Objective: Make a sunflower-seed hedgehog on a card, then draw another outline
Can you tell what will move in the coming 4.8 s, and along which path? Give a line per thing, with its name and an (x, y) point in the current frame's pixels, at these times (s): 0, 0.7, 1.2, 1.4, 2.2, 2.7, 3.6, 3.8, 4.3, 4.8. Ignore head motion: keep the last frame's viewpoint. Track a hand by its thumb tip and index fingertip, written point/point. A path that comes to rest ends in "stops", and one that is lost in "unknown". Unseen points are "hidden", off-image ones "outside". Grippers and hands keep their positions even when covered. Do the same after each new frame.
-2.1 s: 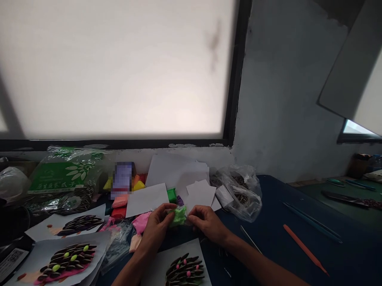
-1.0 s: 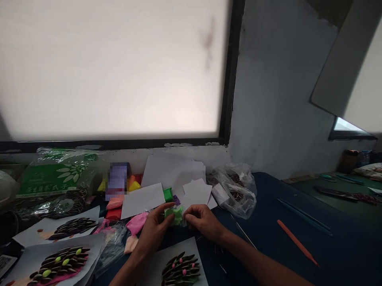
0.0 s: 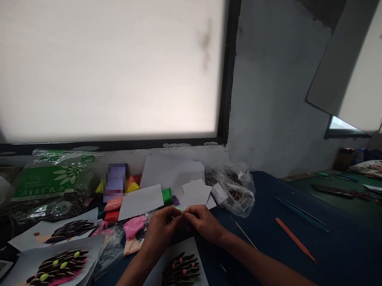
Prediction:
bag of light green clay: (180, 212) (179, 210) (178, 210) (179, 210) (179, 212) (179, 217) (176, 217) (176, 219) (176, 224) (175, 229)
left hand: (184, 215)/(184, 218) (185, 219)/(184, 222) (185, 221)/(183, 222) (185, 218)/(183, 222) (174, 216)/(175, 221) (179, 219)/(185, 210) (176, 225)/(180, 210) (176, 226)/(181, 211) (180, 208)/(181, 212) (182, 210)/(178, 218)
right hand: (180, 214)/(179, 224) (182, 219)/(180, 225) (183, 221)/(181, 226) (183, 222)/(182, 224) (187, 219)/(188, 222) (186, 215)/(185, 217) (185, 214)/(178, 212) (186, 215)/(178, 213) (180, 217)/(174, 211) (179, 222)/(175, 221)

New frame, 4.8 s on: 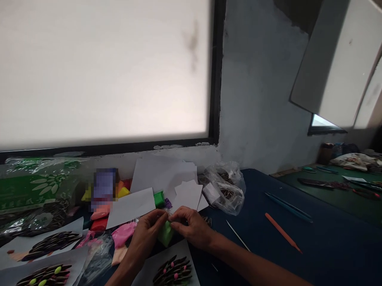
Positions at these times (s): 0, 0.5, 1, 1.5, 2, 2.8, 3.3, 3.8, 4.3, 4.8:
bag of light green clay: (167, 231) (167, 227) (165, 226) (171, 212) (174, 212) (171, 210) (173, 212) hidden hidden hidden
bag of pink clay: (124, 234) (124, 234) (124, 234) (124, 234) (141, 221) (136, 226) (143, 231) (153, 237) (154, 245) (154, 239)
left hand: (172, 212)/(169, 220) (172, 211)/(171, 212) (172, 212)/(171, 218) (165, 206)/(166, 205) (136, 227)/(139, 213) (134, 234)/(138, 211) (138, 220)/(144, 213) (164, 222)/(161, 216) (166, 227)/(162, 236) (166, 228)/(161, 232)
right hand: (171, 224)/(166, 223) (171, 217)/(167, 219) (174, 219)/(174, 224) (180, 208)/(178, 216) (185, 210)/(184, 198) (175, 220)/(175, 210) (183, 217)/(178, 216) (161, 216)/(159, 222) (166, 223)/(163, 227) (165, 225)/(164, 226)

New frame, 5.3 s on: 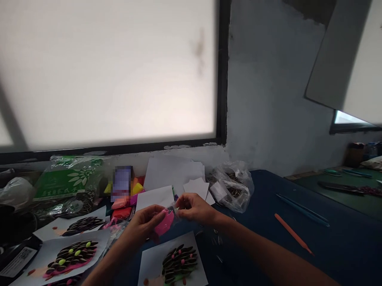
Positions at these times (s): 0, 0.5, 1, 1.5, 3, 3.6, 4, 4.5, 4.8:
bag of pink clay: (164, 222) (165, 223) (175, 207) (170, 213) hidden (157, 219) stops
left hand: (171, 210)/(170, 215) (172, 214)/(171, 215) (156, 214)/(158, 208) (153, 219)/(162, 214) (157, 224)/(170, 216) (147, 225)/(155, 221) (145, 231)/(155, 224) (144, 233)/(154, 227) (147, 245)/(155, 242)
right hand: (176, 215)/(176, 210) (169, 221)/(175, 220) (180, 203)/(182, 208) (183, 207)/(177, 204) (185, 210)/(179, 212) (192, 212)/(187, 213) (192, 212)/(186, 212) (187, 206)/(185, 210) (189, 220)/(187, 225)

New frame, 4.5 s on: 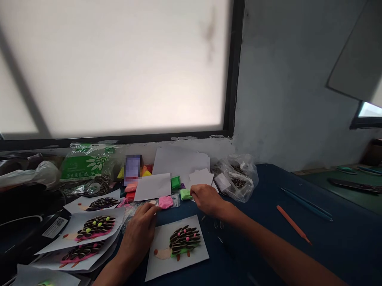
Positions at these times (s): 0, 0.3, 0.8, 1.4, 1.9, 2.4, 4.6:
seed hedgehog card with pink dots and green base: (177, 245) (177, 245) (180, 245) (181, 235) (183, 225) (183, 222) (117, 197)
left hand: (155, 213)/(163, 210) (157, 224)/(164, 222) (154, 226)/(156, 233) (153, 230)/(152, 235) (156, 232)/(158, 230) (157, 235)/(158, 231) (113, 195)/(116, 196)
right hand: (193, 194)/(191, 197) (194, 206)/(193, 210) (193, 212)/(192, 216) (194, 206)/(192, 210) (197, 202)/(194, 205) (197, 202)/(194, 205) unknown

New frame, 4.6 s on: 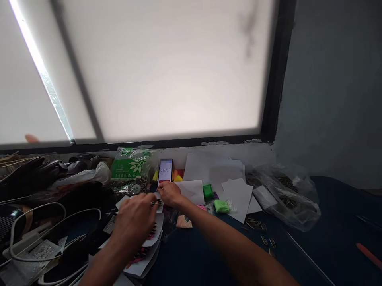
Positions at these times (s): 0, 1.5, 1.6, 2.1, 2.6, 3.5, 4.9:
bag of pink clay: (202, 209) (211, 230) (210, 226) (208, 224) (209, 225) (211, 224) (215, 220)
seed hedgehog card with pink dots and green base: (156, 203) (143, 207) stops
left hand: (154, 202)/(155, 203) (213, 228)/(211, 224) (211, 228)/(210, 217) (207, 225)/(207, 213) (213, 225)/(213, 213) (214, 223)/(215, 212) (206, 223)/(209, 205)

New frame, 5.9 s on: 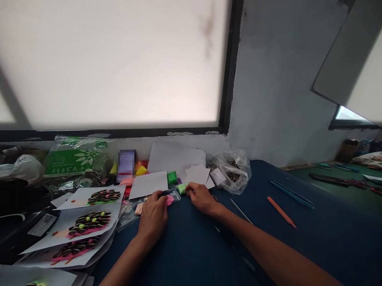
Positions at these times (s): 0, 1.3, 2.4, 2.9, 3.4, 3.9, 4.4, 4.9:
blank white card: (149, 184) (149, 184) (149, 185) (150, 182) (184, 208) (171, 229) (173, 230) (159, 233)
left hand: (164, 201)/(170, 197) (164, 206)/(176, 204) (162, 201)/(167, 192) (158, 193)/(160, 189) (178, 214)/(188, 203) (157, 225)/(160, 217) (157, 226)/(157, 222) (172, 199)/(170, 198)
right hand: (190, 190)/(184, 192) (183, 196)/(179, 189) (188, 195)/(183, 189) (182, 197)/(180, 189) (187, 184)/(183, 190) (184, 205)/(182, 206) (180, 214)/(180, 210) (187, 217)/(184, 220)

